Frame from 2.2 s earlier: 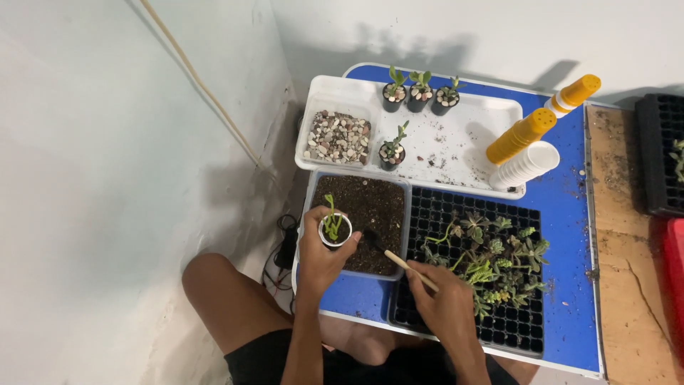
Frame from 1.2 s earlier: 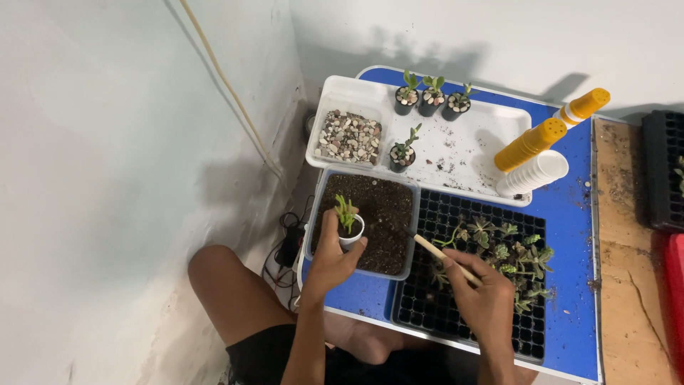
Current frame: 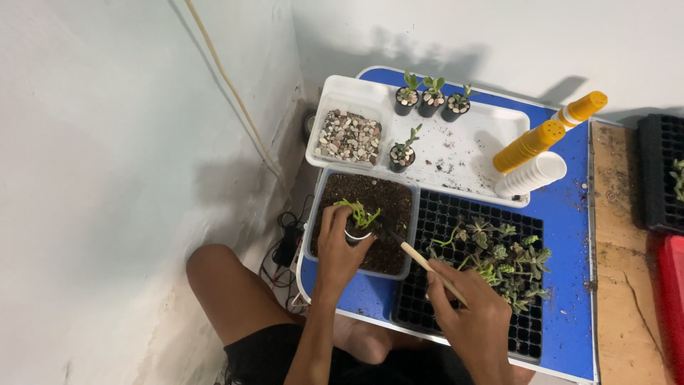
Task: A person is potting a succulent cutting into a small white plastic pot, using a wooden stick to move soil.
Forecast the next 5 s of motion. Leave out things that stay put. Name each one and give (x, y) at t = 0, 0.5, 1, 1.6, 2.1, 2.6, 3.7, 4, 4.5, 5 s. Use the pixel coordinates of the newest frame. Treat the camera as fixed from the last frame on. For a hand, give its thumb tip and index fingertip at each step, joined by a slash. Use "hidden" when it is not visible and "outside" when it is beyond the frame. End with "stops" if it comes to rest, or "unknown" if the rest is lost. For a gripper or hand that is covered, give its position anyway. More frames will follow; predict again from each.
small white pot with succulent cutting: (358, 229) (357, 228) (357, 223) (363, 223) (366, 226) (362, 225) (343, 226) (340, 225) (349, 225) (360, 229)
mini shovel with wooden handle: (418, 258) (415, 261) (427, 243) (393, 269) (392, 271) (384, 272) (405, 256) (391, 253) (407, 256) (423, 251)
left hand: (373, 238)/(358, 210) (372, 240)/(354, 215) (377, 235)/(363, 203) (390, 241)/(370, 202) (388, 243)/(372, 206) (386, 243)/(369, 203) (368, 235)/(351, 201) (363, 234)/(349, 201) (359, 241)/(352, 201) (378, 245)/(366, 209)
right hand: (434, 280)/(437, 262) (437, 281)/(438, 266) (446, 266)/(448, 249) (397, 303)/(401, 278) (395, 303)/(398, 275) (396, 301)/(396, 276) (419, 277)/(418, 258) (402, 268)/(401, 253) (422, 274)/(420, 261) (438, 271)/(438, 254)

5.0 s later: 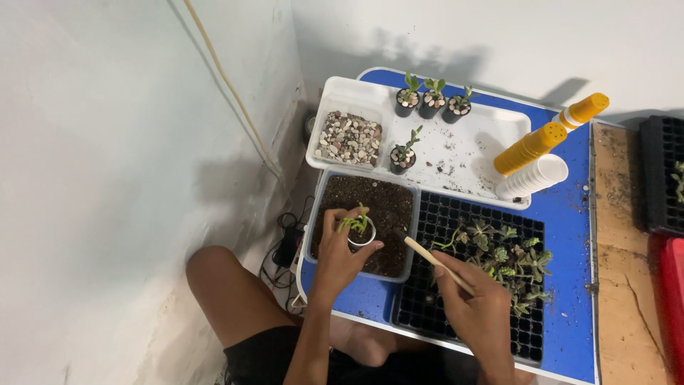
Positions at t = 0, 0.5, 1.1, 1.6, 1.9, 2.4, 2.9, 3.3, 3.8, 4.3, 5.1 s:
mini shovel with wooden handle: (424, 253) (420, 254) (420, 268) (428, 256) (431, 253) (401, 264) (388, 274) (399, 272) (384, 270) (382, 246) (383, 244)
left hand: (379, 247)/(367, 211) (383, 247)/(365, 212) (370, 246)/(359, 216) (370, 245)/(358, 207) (369, 248)/(361, 208) (380, 242)/(366, 207) (382, 241)/(359, 210) (388, 244)/(351, 216) (394, 244)/(352, 222) (397, 249)/(357, 224) (389, 251)/(365, 220)
right hand: (439, 274)/(439, 256) (435, 274)/(434, 255) (438, 292)/(438, 271) (443, 280)/(444, 261) (445, 281)/(451, 259) (407, 298)/(407, 274) (386, 306)/(392, 278) (392, 306)/(398, 280) (383, 304)/(394, 275) (389, 278)/(385, 256) (390, 269)/(373, 281)

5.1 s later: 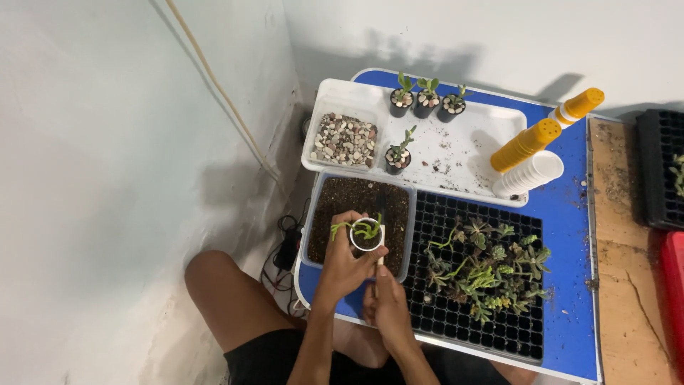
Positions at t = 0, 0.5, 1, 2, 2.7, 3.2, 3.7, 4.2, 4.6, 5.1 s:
mini shovel with wooden handle: (382, 244) (381, 244) (398, 240) (381, 244) (388, 238) (388, 244) (408, 237) (386, 238) (381, 240) (380, 244)
left hand: (387, 251)/(362, 221) (387, 253)/(363, 219) (386, 249)/(361, 217) (381, 247)/(367, 213) (384, 251)/(368, 217) (382, 241)/(352, 214) (376, 242)/(353, 203) (384, 244)/(361, 214) (381, 241)/(369, 222) (374, 247)/(365, 214)
right hand: (389, 269)/(373, 282) (390, 266)/(371, 278) (394, 264)/(379, 279) (388, 266)/(372, 281) (394, 264)/(378, 279) (394, 270)/(377, 284) (405, 264)/(380, 269) (393, 268)/(373, 280) stops

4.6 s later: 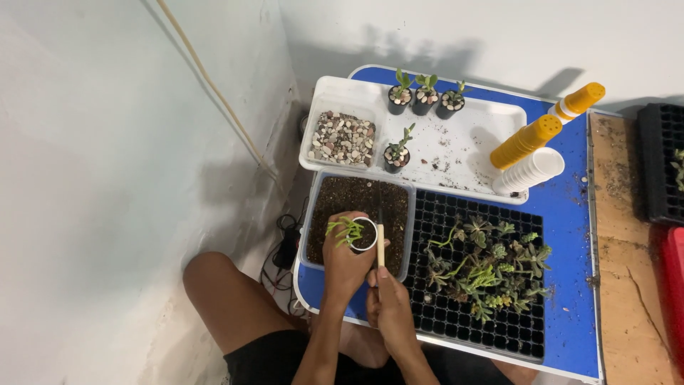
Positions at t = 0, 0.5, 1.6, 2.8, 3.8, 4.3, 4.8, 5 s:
small white pot with succulent cutting: (361, 234) (364, 236) (360, 242) (349, 247) (346, 240) stops
mini shovel with wooden handle: (381, 241) (380, 245) hidden (401, 259) stops
handful of small pebbles: hidden hidden hidden hidden hidden (363, 145) (373, 157) (371, 145)
left hand: (381, 242)/(368, 222) (374, 248)/(365, 215) (370, 254)/(373, 220) (361, 249)/(361, 233) (367, 246)/(347, 228) (368, 245)/(353, 229) stops
right hand: (391, 269)/(375, 286) (390, 271)/(371, 286) (378, 257)/(378, 231) (363, 163)/(350, 157) (357, 149)/(357, 145) (362, 129)/(351, 131) (370, 135)/(361, 149) (367, 140)/(364, 142)

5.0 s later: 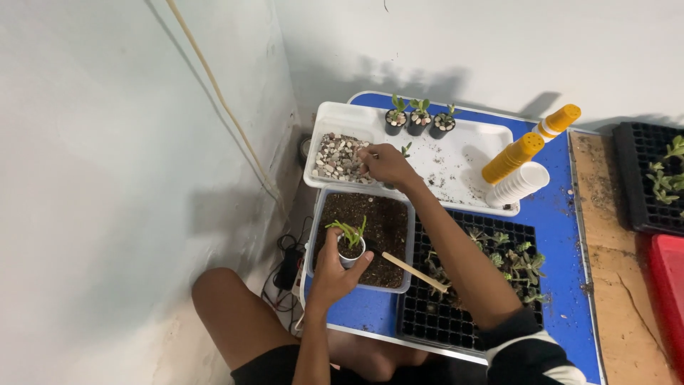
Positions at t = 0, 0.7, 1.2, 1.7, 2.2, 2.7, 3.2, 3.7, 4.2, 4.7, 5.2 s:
small white pot with succulent cutting: (351, 248) (352, 250) (352, 250) (352, 249) (348, 251) (348, 252) (347, 251) (349, 248) (352, 244) (357, 250) (361, 236)
handful of small pebbles: (368, 160) hidden hidden hidden hidden hidden hidden (384, 228) (374, 237) (371, 245) (375, 234)
left hand: (371, 254)/(354, 238) (372, 255)/(356, 239) (373, 256)/(358, 236) (373, 258)/(350, 243) (371, 257)/(342, 243) (367, 258)/(349, 237) (365, 262)/(344, 231) (367, 255)/(354, 233) (373, 254)/(357, 237) (379, 256)/(362, 239) (376, 248)/(361, 225)
right hand: (364, 156)/(361, 158) (350, 165)/(355, 179) (362, 168)/(365, 171) (356, 174)/(364, 168) (357, 174)/(364, 174) (347, 170)/(364, 165) (358, 150)/(362, 165) (386, 216)/(376, 227) (379, 236)/(371, 233) (375, 240)/(369, 240) (383, 231)/(374, 233)

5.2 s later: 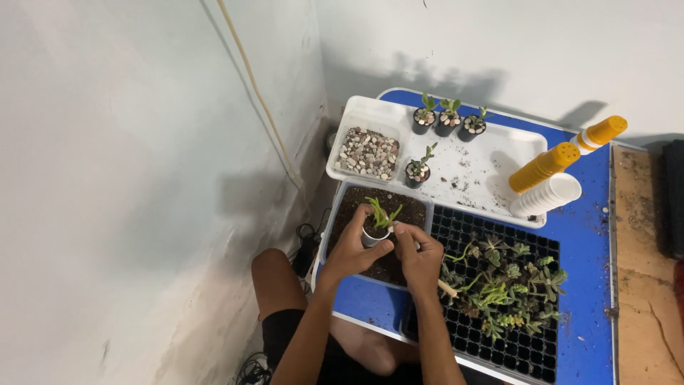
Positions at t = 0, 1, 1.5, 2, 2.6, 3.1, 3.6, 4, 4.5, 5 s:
small white pot with succulent cutting: (376, 229) (369, 209) (364, 208) (363, 214) (363, 221) (354, 213) (360, 211) (363, 212) (357, 210) (361, 207)
handful of small pebbles: (391, 229) (399, 228) (397, 228) (399, 229) (387, 220) (377, 214) (397, 228) (400, 227) (399, 220) (399, 213)
left hand: (391, 242)/(378, 218) (359, 195)/(375, 199) (371, 208)/(367, 196) (374, 225)/(365, 201) (382, 226)/(364, 208) (372, 218)/(357, 206) (374, 216)/(364, 194) (373, 218)/(369, 194) (374, 215)/(354, 183) (376, 215)/(355, 184)
right hand: (400, 227)/(391, 228) (383, 210)/(377, 207) (384, 213)/(376, 209) (385, 213)/(378, 212) (396, 210)/(379, 218) (381, 212)/(378, 210) (377, 213)/(377, 209) (376, 218)/(378, 216) (394, 213)/(388, 210) (393, 216)/(386, 199)

